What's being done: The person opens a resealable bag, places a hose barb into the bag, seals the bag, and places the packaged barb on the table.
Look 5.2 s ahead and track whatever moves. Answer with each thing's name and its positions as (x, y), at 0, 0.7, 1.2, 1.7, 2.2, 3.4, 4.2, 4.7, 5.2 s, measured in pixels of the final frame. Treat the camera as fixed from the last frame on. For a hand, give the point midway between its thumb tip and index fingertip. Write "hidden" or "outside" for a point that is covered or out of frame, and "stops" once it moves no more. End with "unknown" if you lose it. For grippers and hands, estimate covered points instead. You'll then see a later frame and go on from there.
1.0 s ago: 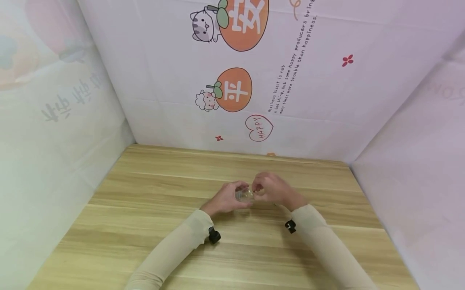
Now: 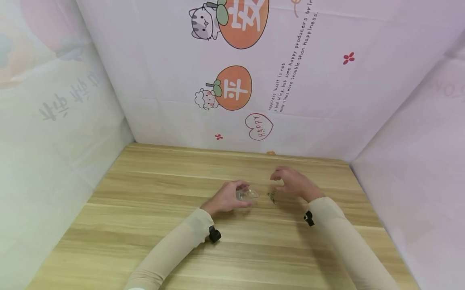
small metal hose barb: hidden (275, 192) (275, 192) (273, 191) (268, 190) (249, 190) hidden hidden hidden
right hand: (277, 185) (280, 192) (280, 192) (280, 191) (274, 191) (253, 191) (275, 184) (281, 198) (280, 206)

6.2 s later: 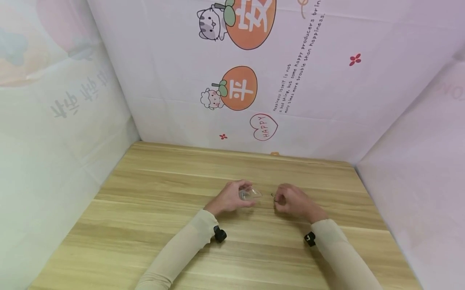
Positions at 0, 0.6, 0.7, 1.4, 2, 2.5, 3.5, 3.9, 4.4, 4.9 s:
small metal hose barb: (275, 202) (272, 194) (272, 193) (255, 190) hidden hidden hidden hidden hidden hidden
right hand: (281, 204) (279, 196) (278, 195) (261, 191) (262, 188) (276, 186) (282, 196) (281, 196) (281, 196) (281, 192)

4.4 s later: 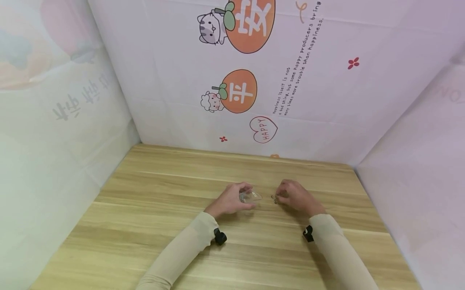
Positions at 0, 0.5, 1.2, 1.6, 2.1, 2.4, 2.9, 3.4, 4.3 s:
small metal hose barb: (277, 196) (276, 194) (265, 191) (257, 194) hidden hidden hidden hidden hidden
right hand: (281, 198) (281, 194) (271, 192) (264, 194) (263, 192) (270, 194) (281, 204) (281, 207) (279, 201)

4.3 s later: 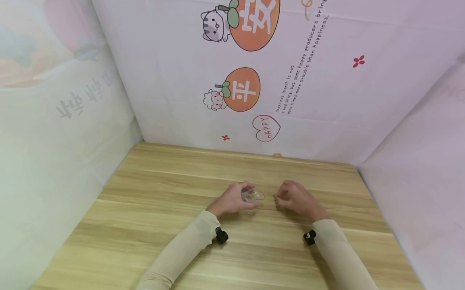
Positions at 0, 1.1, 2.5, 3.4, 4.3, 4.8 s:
small metal hose barb: (277, 198) (261, 194) hidden hidden hidden hidden
right hand: (281, 200) (266, 194) (280, 194) (279, 196) (280, 196) (275, 195)

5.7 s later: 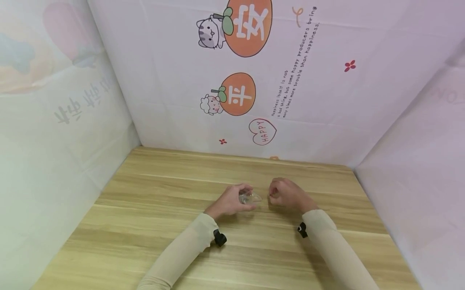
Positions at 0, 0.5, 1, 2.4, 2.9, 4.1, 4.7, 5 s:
small metal hose barb: (270, 197) (268, 195) (257, 196) hidden hidden hidden hidden hidden
right hand: (275, 197) (273, 196) (264, 196) (273, 196) (276, 201) (275, 204) stops

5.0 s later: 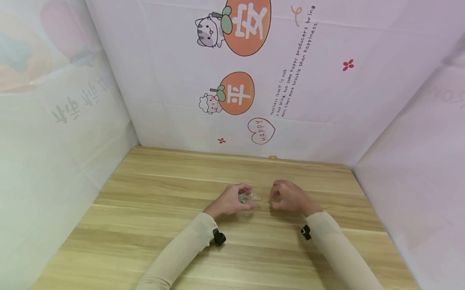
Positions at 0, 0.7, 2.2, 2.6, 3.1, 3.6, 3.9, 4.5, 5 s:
left hand: (258, 197) (259, 198) (258, 198) (259, 198) (259, 198) (259, 198) (259, 197) (260, 196) (254, 189)
right hand: (276, 203) (273, 198) (258, 192) (262, 194) (269, 200) (271, 203) (268, 207) (258, 209) (258, 207)

